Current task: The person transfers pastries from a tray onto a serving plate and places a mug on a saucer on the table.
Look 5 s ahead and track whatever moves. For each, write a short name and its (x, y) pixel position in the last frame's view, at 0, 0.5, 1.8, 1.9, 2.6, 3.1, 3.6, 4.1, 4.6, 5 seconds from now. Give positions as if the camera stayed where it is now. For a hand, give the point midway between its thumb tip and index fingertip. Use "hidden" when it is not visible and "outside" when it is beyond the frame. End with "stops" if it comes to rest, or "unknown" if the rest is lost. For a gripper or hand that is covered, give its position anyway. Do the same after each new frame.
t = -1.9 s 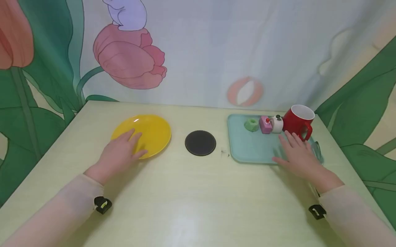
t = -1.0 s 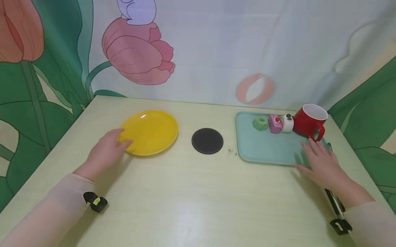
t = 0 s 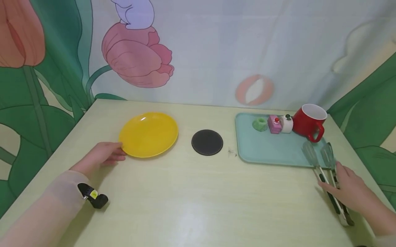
metal serving tongs: (329, 181) (329, 179) (329, 171) (329, 171) (322, 164) (319, 163) (314, 162) (306, 158) (299, 155) (293, 151)
right hand: (318, 167) (320, 178) (326, 174) (325, 174) (320, 169) (316, 166) (309, 168) (303, 161) (297, 160) (290, 155)

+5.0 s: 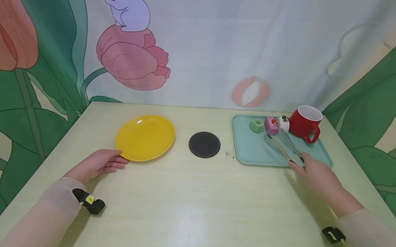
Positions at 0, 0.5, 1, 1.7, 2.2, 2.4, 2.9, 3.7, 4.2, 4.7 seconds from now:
metal serving tongs: (290, 152) (286, 150) (283, 147) (280, 143) (276, 143) (275, 141) (272, 141) stops
right hand: (287, 156) (284, 154) (281, 151) (277, 147) (273, 145) (272, 144) (270, 143) (268, 142) stops

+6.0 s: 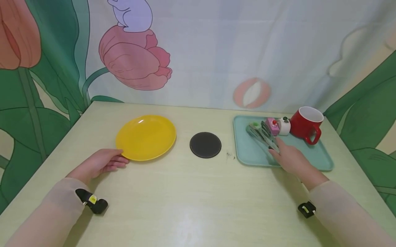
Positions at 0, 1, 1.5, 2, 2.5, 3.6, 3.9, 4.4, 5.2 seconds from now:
metal serving tongs: (269, 142) (268, 142) (268, 142) (266, 142) (261, 141) (253, 142) (249, 144) (241, 146) (226, 146)
round green pastry: (255, 128) (253, 128) (252, 128) (250, 127) (246, 128) (236, 129) (232, 130) (225, 133) (209, 134)
right hand: (267, 144) (266, 144) (265, 145) (264, 145) (261, 145) (254, 146) (250, 147) (244, 149) (231, 148)

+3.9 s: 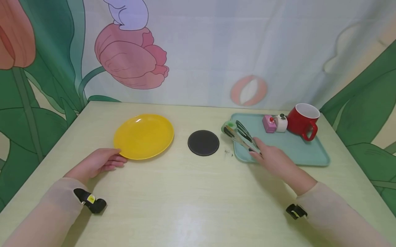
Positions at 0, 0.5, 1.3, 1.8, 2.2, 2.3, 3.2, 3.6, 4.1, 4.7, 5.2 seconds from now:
metal serving tongs: (247, 141) (239, 143) (224, 144) (217, 145) (212, 145) (211, 145) (202, 146) (197, 144) (192, 145) (186, 144) (180, 144)
round green pastry: (230, 128) (222, 131) (207, 132) (200, 132) (195, 133) (194, 134) (185, 134) (180, 133) (175, 134) (169, 135) (163, 136)
right hand: (248, 144) (242, 146) (229, 146) (222, 145) (218, 146) (217, 147) (209, 147) (204, 145) (199, 146) (193, 146) (189, 146)

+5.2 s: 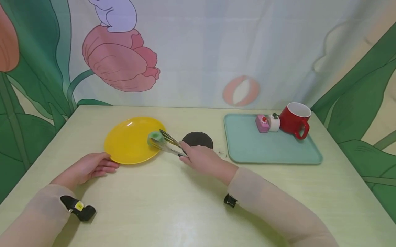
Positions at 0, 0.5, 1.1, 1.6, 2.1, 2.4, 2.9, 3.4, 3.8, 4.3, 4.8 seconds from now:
metal serving tongs: (173, 147) (167, 148) (160, 150) (152, 151) (146, 151) (144, 151) (143, 151) (141, 151) (142, 151) (142, 151) (148, 151)
round green pastry: (155, 139) (149, 142) (142, 144) (134, 145) (128, 145) stops
right hand: (182, 148) (176, 150) (169, 152) (163, 153) (157, 153) (155, 153) (154, 152) (152, 153) (152, 153) (152, 153) (157, 153)

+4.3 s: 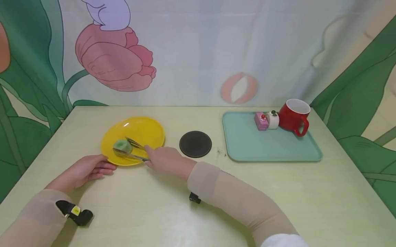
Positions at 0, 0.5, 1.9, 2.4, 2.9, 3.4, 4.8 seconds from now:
metal serving tongs: (139, 152) (145, 152) (166, 149) (174, 149) (183, 146) (193, 146) (218, 145)
right hand: (150, 153) (155, 153) (175, 151) (181, 150) (189, 147) (199, 146) (222, 146)

